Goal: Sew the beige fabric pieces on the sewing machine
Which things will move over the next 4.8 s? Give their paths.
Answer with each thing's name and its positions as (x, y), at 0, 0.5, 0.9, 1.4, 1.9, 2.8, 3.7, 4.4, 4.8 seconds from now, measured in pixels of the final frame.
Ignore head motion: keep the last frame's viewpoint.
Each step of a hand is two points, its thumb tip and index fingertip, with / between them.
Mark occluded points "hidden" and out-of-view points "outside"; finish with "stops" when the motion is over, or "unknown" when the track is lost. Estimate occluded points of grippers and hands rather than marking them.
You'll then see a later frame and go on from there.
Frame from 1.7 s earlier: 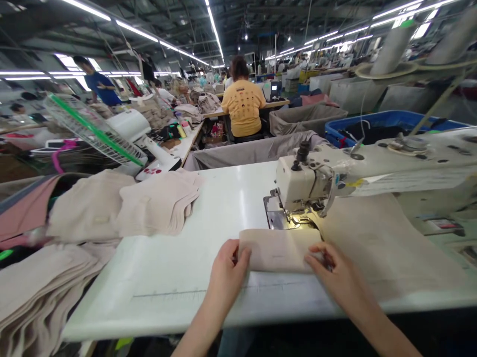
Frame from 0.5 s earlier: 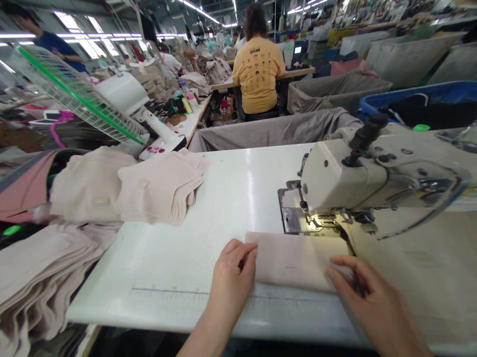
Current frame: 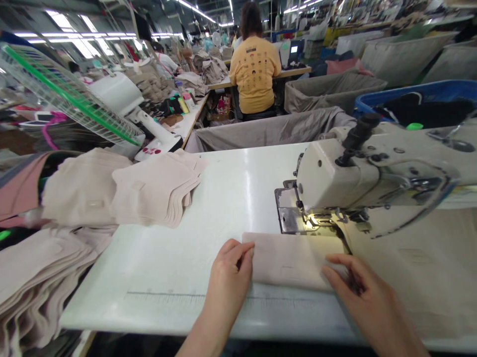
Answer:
beige fabric piece: (292, 261) (288, 257) (289, 257) (286, 256) (286, 255) (293, 221) (294, 216) (293, 207) (291, 204)
dark thread snips: (353, 283) (353, 275) (349, 273) (349, 271) (346, 265) (317, 271) (312, 255) (313, 247) (316, 251)
left hand: (248, 249)/(256, 250) (252, 246)/(256, 247) (254, 245)/(256, 247) (253, 246)/(255, 245) (255, 247)/(256, 246) (295, 207)/(291, 193) (292, 201)/(295, 191) (302, 239)/(306, 239) (299, 230)/(309, 223)
right hand: (325, 270)/(328, 264) (332, 262)/(326, 264) (332, 261)/(326, 265) (332, 260)/(324, 259) (330, 257)/(324, 257) (309, 265)/(307, 256) (309, 255)/(307, 252) (311, 245)/(301, 232) (316, 250)/(305, 235)

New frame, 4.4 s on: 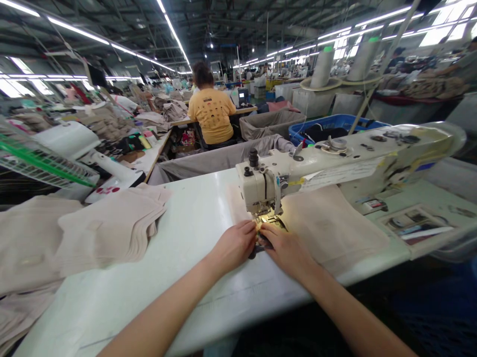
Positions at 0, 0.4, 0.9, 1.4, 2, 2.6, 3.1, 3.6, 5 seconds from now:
beige fabric piece: (247, 215) (245, 213) (226, 243) (227, 247) (224, 223) (221, 223) (222, 254) (239, 251) (236, 250)
dark thread snips: (266, 243) (269, 245) (278, 255) (273, 262) (267, 240) (269, 244) (279, 240) (281, 262) (279, 246)
left hand: (256, 238)/(261, 238) (253, 232)/(261, 225) (263, 268)/(261, 255) (264, 267)/(266, 254) (256, 233)/(257, 228) (255, 233)/(259, 221) (242, 250)/(255, 243) (216, 246)/(213, 246) (253, 254)/(251, 226)
right hand: (264, 242)/(256, 233) (268, 244)/(260, 235) (273, 251)/(265, 241) (275, 260)/(264, 250) (265, 239)/(262, 234) (268, 244)/(263, 237) (280, 239)/(274, 233) (290, 263)/(268, 252) (270, 255)/(265, 228)

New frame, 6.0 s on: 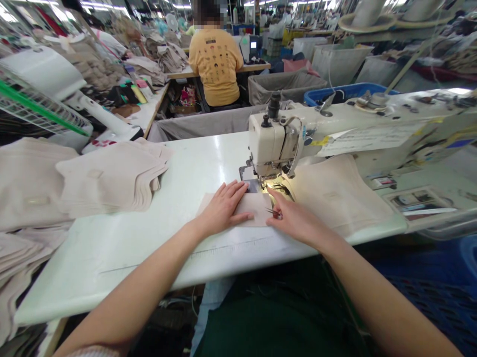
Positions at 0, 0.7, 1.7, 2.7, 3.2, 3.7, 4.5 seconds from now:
beige fabric piece: (238, 210) (231, 212) (230, 204) (230, 193) (227, 180) stops
dark thread snips: (275, 212) (276, 231) (274, 221) (273, 216) (271, 206) (269, 212) (268, 212)
left hand: (254, 217)/(250, 186) (248, 211)/(257, 195) (264, 208)/(268, 194) (265, 213)/(267, 212) (260, 195)/(263, 193) (258, 197)/(264, 190) (256, 196)/(260, 183)
right hand: (270, 221)/(266, 190) (280, 228)/(265, 226) (279, 220)/(265, 214) (277, 217)/(263, 207) (272, 205)/(260, 200) (274, 213)/(261, 202) (274, 212)/(261, 201)

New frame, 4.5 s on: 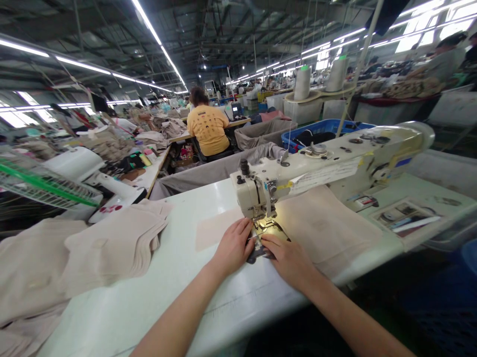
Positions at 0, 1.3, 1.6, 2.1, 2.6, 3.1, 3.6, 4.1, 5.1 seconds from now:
beige fabric piece: (221, 227) (266, 282) (266, 280) (266, 268) (259, 245) (256, 243) (256, 244) (256, 242) hidden
dark thread snips: (268, 254) (271, 258) (271, 258) (278, 271) (275, 247) (280, 253) (280, 256) (279, 255) (325, 260)
left hand: (253, 238)/(255, 224) (252, 247)/(262, 235) (251, 246)/(262, 234) (266, 279)/(274, 264) (256, 252)/(262, 243) (257, 255)/(263, 243) (256, 255)/(264, 242) (256, 255)/(261, 241) (234, 234)/(237, 225)
right hand: (273, 252)/(259, 242) (268, 257)/(266, 255) (268, 257)/(264, 253) (282, 273)/(267, 258) (275, 249)/(265, 244) (281, 255)/(273, 249) (282, 255)/(273, 250) (282, 256)/(271, 249) (321, 261)/(309, 252)

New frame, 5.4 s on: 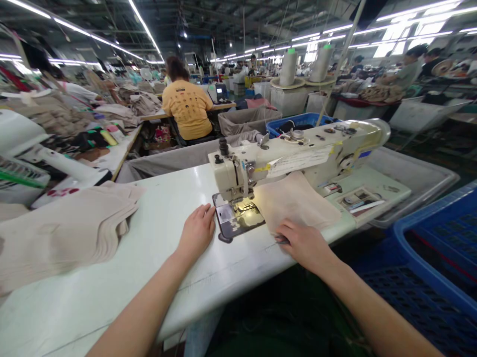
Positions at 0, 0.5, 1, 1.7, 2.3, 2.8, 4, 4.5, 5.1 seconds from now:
beige fabric piece: (294, 205) (295, 206) (283, 213) (229, 256) (220, 253) (223, 254) stops
dark thread snips: (282, 239) (284, 238) (285, 241) (275, 271) (270, 256) (273, 254) (267, 249) stops
left hand: (212, 218)/(216, 209) (211, 218)/(215, 210) (255, 231)/(271, 215) (196, 289)/(209, 286) (180, 250)/(187, 263) (191, 249)/(204, 253) (182, 274)/(196, 267) (188, 271)/(198, 263) (188, 266)/(197, 260)
right hand: (284, 240)/(279, 239) (286, 239)/(281, 240) (282, 238)/(273, 242) (274, 274)/(262, 278) (255, 257)/(269, 259) (256, 258)/(255, 253) (251, 249)/(252, 250) (253, 251)/(251, 246) (252, 251)/(252, 250)

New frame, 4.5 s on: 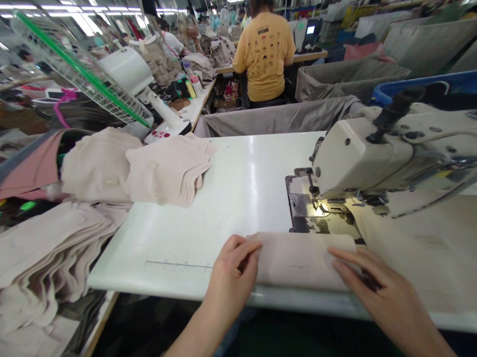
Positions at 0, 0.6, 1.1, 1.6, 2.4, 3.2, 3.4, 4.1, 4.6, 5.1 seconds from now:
beige fabric piece: (304, 261) (302, 262) (301, 261) (300, 261) (298, 255) (295, 253) (296, 243) (304, 207) stops
dark thread snips: (365, 278) (363, 281) (363, 280) (360, 280) (362, 270) (348, 270) (342, 266) (322, 253) (321, 249) (319, 243)
left hand: (255, 251)/(265, 246) (256, 245)/(263, 241) (255, 244)/(262, 240) (256, 242)/(263, 239) (261, 238)/(263, 238) (253, 240)/(263, 235) (255, 227)/(260, 228) (304, 191)/(306, 182) stops
right hand: (337, 267)/(330, 256) (337, 268)/(331, 262) (336, 267)/(329, 260) (336, 265)/(330, 259) (339, 254)/(332, 258) (343, 259)/(334, 256) (337, 259)/(335, 254) (314, 247)/(317, 236) (313, 244)/(317, 234) (313, 240)/(315, 233)

